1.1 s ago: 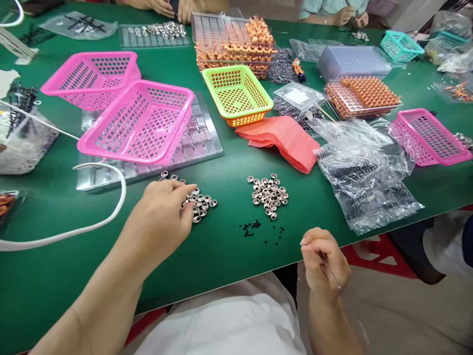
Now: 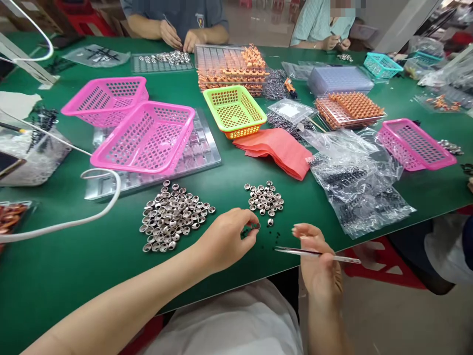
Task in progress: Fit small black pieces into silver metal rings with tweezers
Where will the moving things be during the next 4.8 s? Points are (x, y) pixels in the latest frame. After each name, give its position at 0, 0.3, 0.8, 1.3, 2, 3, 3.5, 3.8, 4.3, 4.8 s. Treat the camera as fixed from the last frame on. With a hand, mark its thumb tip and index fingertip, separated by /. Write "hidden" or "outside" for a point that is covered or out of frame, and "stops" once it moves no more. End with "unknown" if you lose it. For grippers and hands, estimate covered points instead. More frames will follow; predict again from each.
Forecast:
metal tweezers: (318, 254) (301, 242) (295, 240) (294, 247) (319, 246) (314, 251) (302, 256) (286, 256) (281, 263) (276, 277)
silver metal ring: (253, 228) (241, 238) (242, 242) (241, 242) (242, 241) (244, 241) (247, 246) stops
small black piece: hidden hidden hidden hidden hidden (278, 243) (259, 246) (247, 246) stops
left hand: (253, 229)/(258, 228) (240, 243)/(249, 234) (243, 246)/(248, 240) (240, 245)/(251, 239) (240, 244)/(246, 243) (242, 244)/(248, 243) (243, 248)/(250, 247) stops
right hand: (328, 254)/(303, 242) (312, 244)/(292, 238) (286, 240)/(287, 237) (284, 247)/(283, 244) (300, 243)/(305, 240) (298, 248)/(302, 245) (283, 253)/(286, 251) (268, 255)/(266, 249) (264, 260)/(257, 253) (262, 267)/(251, 262)

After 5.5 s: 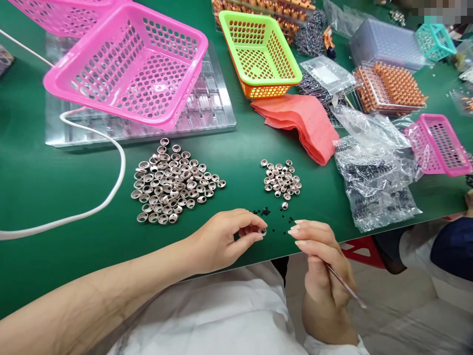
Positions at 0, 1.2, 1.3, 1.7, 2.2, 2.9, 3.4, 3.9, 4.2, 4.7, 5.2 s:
metal tweezers: (334, 273) (284, 277) (284, 279) (285, 281) (284, 281) (283, 265) (334, 258) (341, 259) (341, 258) (330, 235) (328, 237)
silver metal ring: (262, 232) (266, 251) (266, 252) (267, 253) (266, 253) hidden hidden hidden hidden hidden hidden
silver metal ring: hidden hidden hidden hidden hidden hidden hidden (264, 186) (264, 186) (256, 218) (254, 219)
left hand: (259, 233)/(267, 233) (262, 249)/(270, 254) (261, 250)/(270, 257) (261, 253)/(272, 259) (261, 252)/(270, 259) (249, 233)/(257, 237) (205, 176)/(202, 170) (268, 191)/(262, 188) (265, 192)/(263, 190) (261, 220)/(263, 220) (257, 223)/(260, 218)
right hand: (308, 255)/(296, 247) (287, 274)/(264, 260) (287, 275)/(263, 264) (287, 277)/(264, 271) (288, 278)/(265, 264) (269, 251)/(264, 253) (311, 239)/(316, 245) (321, 244)/(325, 243) (325, 245)/(320, 241) (342, 239)/(315, 225) (315, 234)/(317, 229)

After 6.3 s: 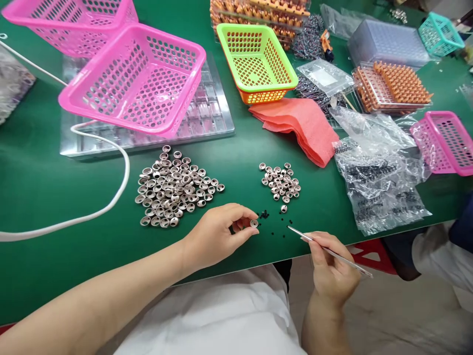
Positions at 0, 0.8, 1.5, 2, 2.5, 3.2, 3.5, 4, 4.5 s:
metal tweezers: (330, 251) (298, 260) (291, 266) (289, 269) (313, 268) (282, 277) (283, 278) (281, 281) (280, 281)
silver metal ring: (254, 224) (253, 229) (253, 229) (253, 227) (257, 235) (261, 257) stops
small black piece: (288, 226) (255, 228) (253, 228) (253, 227) (258, 235) hidden hidden hidden hidden
left hand: (254, 227)/(257, 222) (256, 230)/(258, 228) (255, 229)/(256, 228) (254, 228)/(255, 227) (264, 239)/(261, 235) (264, 260)/(263, 257) (264, 257)/(267, 258) (260, 257)/(266, 261) (259, 256)/(265, 262)
right hand: (311, 242)/(313, 241) (278, 249)/(277, 248) (273, 253)/(269, 250) (270, 254)/(266, 251) (295, 254)/(287, 243) (275, 273)/(260, 263) (277, 274)/(261, 263) (279, 279)/(262, 266) (272, 275)/(261, 269)

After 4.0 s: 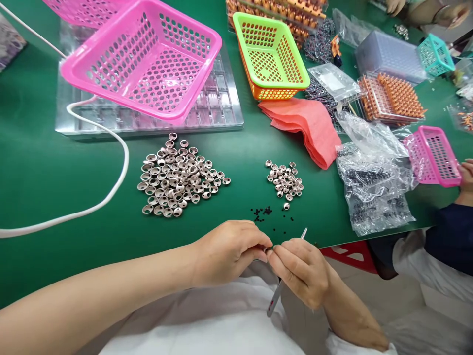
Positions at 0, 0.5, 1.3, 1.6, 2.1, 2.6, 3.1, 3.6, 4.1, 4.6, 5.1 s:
metal tweezers: (285, 274) (284, 274) (331, 256) (334, 252) (352, 253) (329, 237) (329, 239) stops
silver metal ring: hidden hidden hidden hidden (288, 204) (264, 217) stops
left hand: (265, 251)/(270, 255) (264, 250)/(270, 256) (204, 172)/(206, 165) (281, 212)/(272, 210) (285, 206)/(282, 205) (268, 220)/(269, 216) (268, 219)/(267, 217) (270, 222)/(266, 219) stops
right hand: (283, 272)/(266, 260) (276, 268)/(265, 262) (312, 238)/(315, 238) (317, 239)/(317, 236) (358, 257)/(330, 239) (317, 233)/(318, 227) (315, 236)/(317, 230) (311, 235)/(311, 231) stops

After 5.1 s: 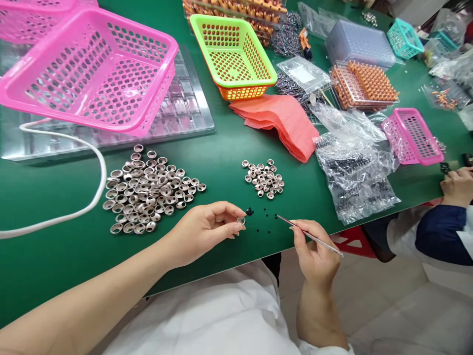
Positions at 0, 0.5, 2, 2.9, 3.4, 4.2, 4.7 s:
metal tweezers: (310, 235) (309, 235) (307, 242) (315, 254) (303, 256) (294, 240) (290, 227)
silver metal ring: (241, 221) (242, 221) (241, 221) (244, 226) (245, 229) (251, 257) hidden
left hand: (247, 225)/(245, 221) (247, 225)/(245, 222) (244, 225)/(244, 220) (244, 231)/(246, 226) (247, 238)/(250, 230) (236, 226)/(247, 231) (235, 222)/(245, 225)
right hand: (296, 230)/(295, 226) (294, 230)/(294, 225) (292, 239)/(292, 236) (294, 245)/(299, 244) (281, 246)/(287, 247) (278, 235)/(280, 237) (281, 221)/(283, 223)

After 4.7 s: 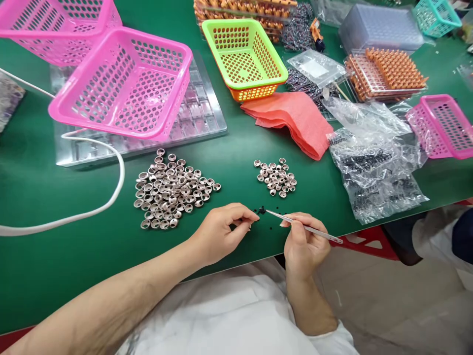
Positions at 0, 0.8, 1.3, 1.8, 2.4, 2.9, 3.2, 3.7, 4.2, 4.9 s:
metal tweezers: (304, 226) (334, 215) (327, 214) (323, 210) (331, 220) (324, 219) (327, 219) (324, 221) (326, 220) (324, 225)
silver metal ring: hidden hidden hidden hidden hidden (256, 178) (254, 181) (254, 213) stops
left hand: (249, 220)/(258, 223) (242, 199)/(238, 193) (228, 196)/(224, 195) (237, 192)/(235, 187) (250, 190)/(250, 185) (260, 184)/(256, 179) (254, 185)/(256, 182) (254, 216)/(260, 213) (253, 213)/(257, 210) (254, 214)/(257, 209)
right hand: (294, 220)/(296, 222) (326, 210)/(316, 206) (325, 216)/(314, 210) (316, 212)/(313, 210) (323, 216)/(318, 214) (313, 214)/(314, 213) (316, 215)/(316, 214) (311, 216)/(309, 215) (311, 215)/(311, 213) (308, 218)/(308, 216)

